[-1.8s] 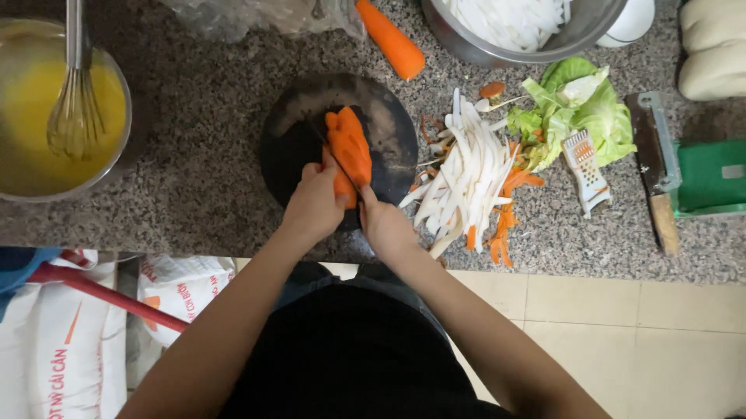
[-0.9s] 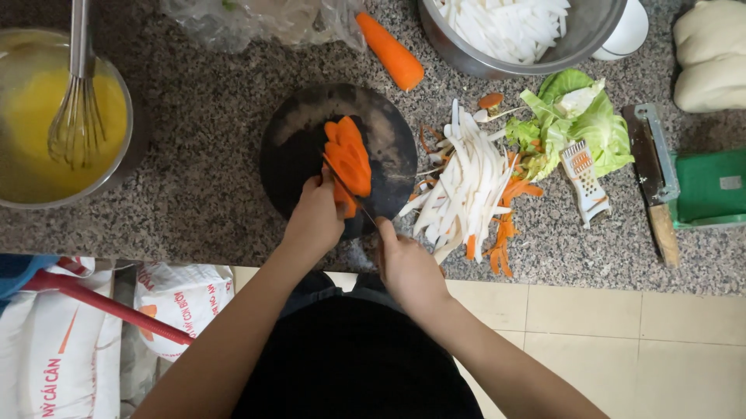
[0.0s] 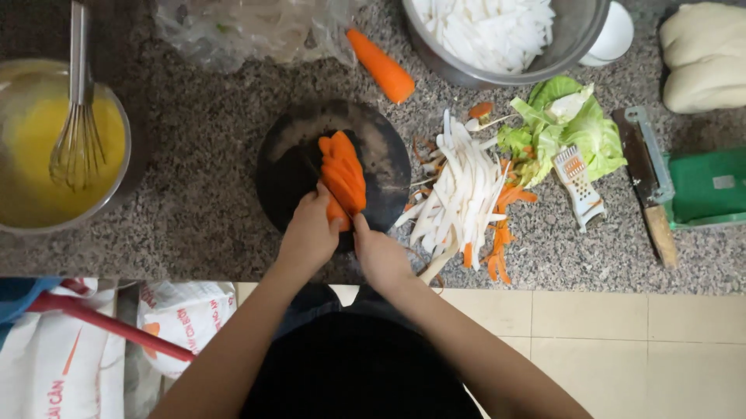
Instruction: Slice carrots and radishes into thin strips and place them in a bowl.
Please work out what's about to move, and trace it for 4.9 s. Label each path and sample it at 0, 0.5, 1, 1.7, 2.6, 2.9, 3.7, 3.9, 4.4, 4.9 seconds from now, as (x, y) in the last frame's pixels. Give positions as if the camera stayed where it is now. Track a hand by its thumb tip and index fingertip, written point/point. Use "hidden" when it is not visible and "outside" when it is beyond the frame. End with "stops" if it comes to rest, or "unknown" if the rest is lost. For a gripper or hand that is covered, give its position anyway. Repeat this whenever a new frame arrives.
dark-bladed kitchen knife: (338, 203) (350, 196) (357, 199) (351, 203) (356, 204) (360, 208) (355, 214) (351, 209) (357, 204) (358, 214)
carrot end piece: (336, 212) (333, 195) (333, 195) (332, 198) stops
left hand: (337, 217)/(320, 187) (342, 200)/(319, 177) (339, 193)/(317, 177) (338, 194)/(317, 181) stops
right hand: (360, 237)/(360, 228) (365, 229)/(367, 217) (374, 235)/(376, 221) (386, 253)/(381, 229) (373, 236)/(376, 225) (388, 254)/(388, 239) (378, 248)/(376, 221) (368, 240)/(369, 228) (379, 242)/(382, 231) (384, 256)/(385, 243)

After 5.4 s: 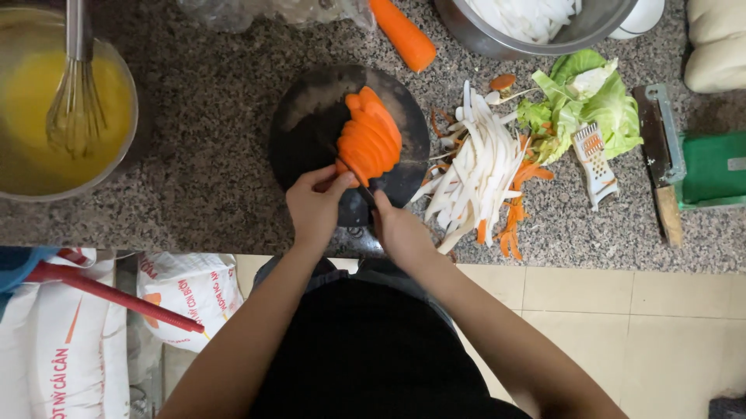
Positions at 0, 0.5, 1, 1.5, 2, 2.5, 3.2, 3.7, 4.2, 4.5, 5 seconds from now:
carrot end piece: (346, 173) (330, 173) (323, 169) (334, 164) (336, 174) (336, 176) (340, 179) (340, 179) (344, 175) stops
left hand: (358, 175)/(335, 170) (342, 185)/(326, 164) (328, 178)/(308, 164) (325, 162)/(323, 156) (324, 176)/(325, 175) (322, 177)/(319, 175) (327, 178)/(327, 179) (329, 156)/(324, 173) (329, 173)/(325, 177) stops

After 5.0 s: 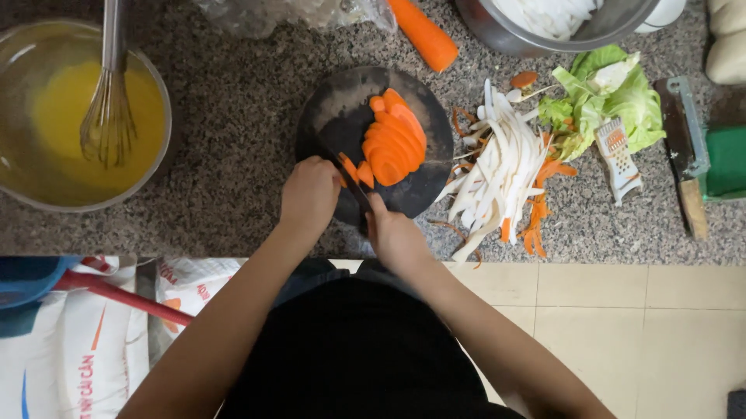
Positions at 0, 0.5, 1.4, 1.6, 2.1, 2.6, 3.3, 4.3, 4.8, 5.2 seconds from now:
dark-bladed kitchen knife: (356, 190) (395, 159) (443, 148) (452, 133) (545, 116) (505, 156) (426, 174) (381, 183) stops
carrot end piece: (349, 173) (353, 173) hidden hidden outside outside stops
stack of short carrot slices: hidden (382, 171) (382, 171) (382, 171) (382, 171) (382, 171) (362, 173) (347, 168) stops
left hand: (333, 180)/(331, 183) (365, 185)/(347, 164) (302, 169)/(295, 153) (306, 160)/(303, 151) outside (370, 145)/(359, 126) (373, 184)/(348, 155) (367, 196)/(328, 137) (365, 182)/(331, 154) (359, 192)/(332, 162)
right hand: (370, 220)/(372, 201) (411, 210)/(413, 197) (449, 186)/(450, 183) (457, 172)/(457, 174) (531, 145)/(528, 138) (496, 180)/(494, 177) (440, 217)/(443, 207) (404, 220)/(400, 200) stops

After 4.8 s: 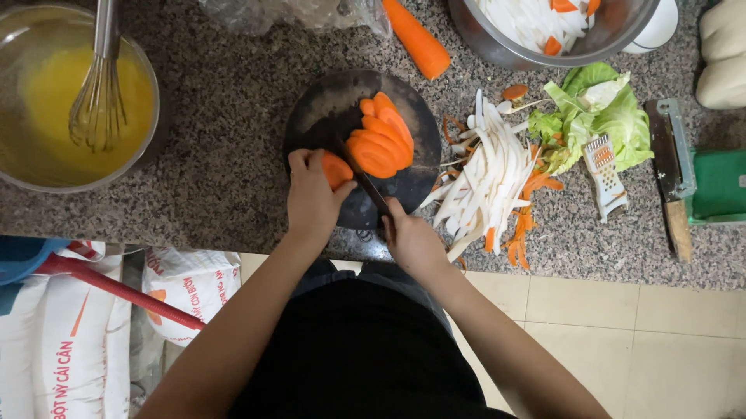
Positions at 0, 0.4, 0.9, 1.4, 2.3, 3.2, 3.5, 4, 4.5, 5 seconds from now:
dark-bladed kitchen knife: (367, 186) (365, 189) (362, 192) (356, 186) (355, 189) (360, 191) (358, 191) (358, 188) (349, 186) (395, 161)
stack of short carrot slices: (333, 170) (335, 171) (337, 173) (334, 179) (331, 171) (336, 168) (336, 169) (338, 167) (338, 167) (349, 179)
left hand: (352, 183)/(319, 153) (346, 193)/(320, 161) (339, 181)/(324, 166) (337, 177)/(323, 164) (335, 192)/(324, 174) (334, 185)/(326, 172) (334, 185)/(324, 173) (336, 187)/(327, 177) (334, 187)/(328, 180) (329, 191)/(357, 169)
right hand: (387, 222)/(385, 205) (386, 223)/(383, 205) (383, 228)/(383, 206) (376, 217)/(378, 200) (373, 226)/(374, 206) (380, 227)/(382, 210) (378, 227)/(379, 206) (375, 224)/(379, 206) (368, 222)/(367, 196) (406, 203)/(411, 192)

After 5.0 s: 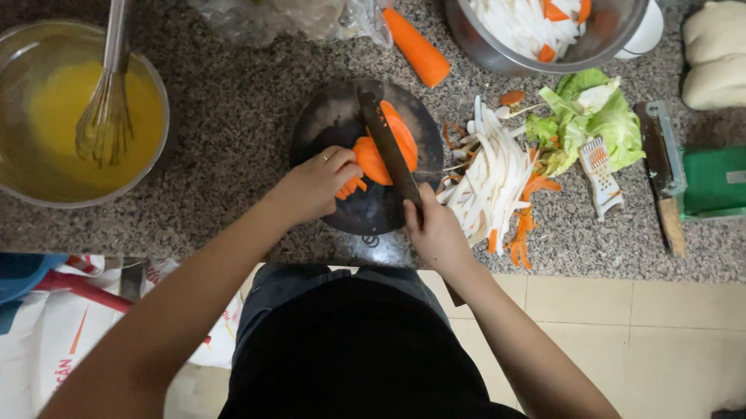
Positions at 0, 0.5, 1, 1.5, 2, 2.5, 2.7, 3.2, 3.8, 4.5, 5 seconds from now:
dark-bladed kitchen knife: (395, 165) (403, 167) (423, 166) (534, 187) (477, 161) (457, 171) (453, 173) (398, 181) (391, 179) (389, 180) (383, 186)
stack of short carrot slices: (350, 184) (338, 178) (334, 168) (568, 37) stops
stack of long carrot slices: (373, 161) (373, 161) (373, 161) (373, 161) (386, 168) (385, 165) (382, 167) (355, 168) (352, 177) (352, 175) (346, 160)
left hand: (330, 196)/(357, 174) (321, 195)/(331, 166) (320, 189)/(318, 165) (498, 26)/outside (361, 189)/(372, 155) (362, 180)/(374, 153) (358, 186)/(366, 164) (347, 184)/(345, 150) (352, 188)/(356, 155) (360, 198)/(355, 160) (343, 173)/(337, 164)
right hand: (406, 206)/(411, 196) (415, 211)/(419, 206) (437, 207)/(439, 201) (519, 212)/(517, 212) (470, 186)/(471, 186) (454, 199)/(457, 193) (451, 202)/(454, 197) (410, 219)/(414, 213) (404, 219)/(408, 215) (401, 220)/(406, 218) (396, 218)/(398, 213)

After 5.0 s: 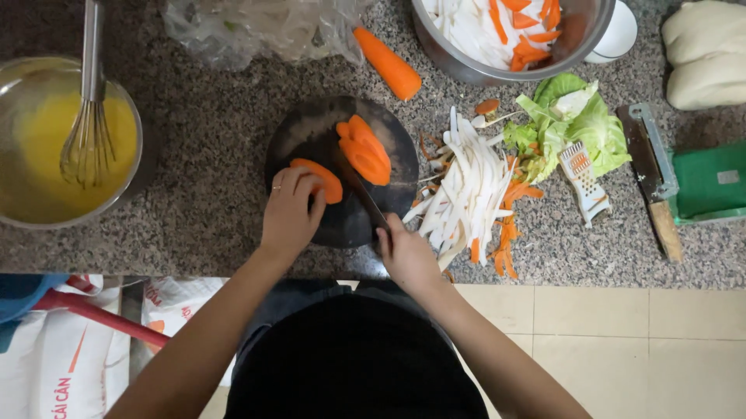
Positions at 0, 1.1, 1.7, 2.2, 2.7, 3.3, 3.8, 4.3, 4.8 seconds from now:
dark-bladed kitchen knife: (366, 201) (350, 204) (339, 199) stops
stack of long carrot slices: (319, 180) (320, 185) (316, 189) (310, 189) (304, 194) (304, 191) (301, 193) (295, 186) (299, 184)
left hand: (324, 192)/(318, 184) (317, 190)/(311, 181) (315, 191)/(308, 184) (312, 191)/(304, 183) (308, 190)/(299, 184) (312, 194)/(306, 187) (310, 197)/(306, 189) (309, 194)/(305, 193) (310, 190)/(307, 191)
right hand: (380, 232)/(383, 226) (375, 231)/(376, 218) (358, 223)/(360, 206) (363, 234)/(367, 222) (355, 231)/(357, 215) (364, 239)/(367, 226) (352, 234)/(357, 215) (360, 236)/(366, 223) (360, 237)/(365, 221)

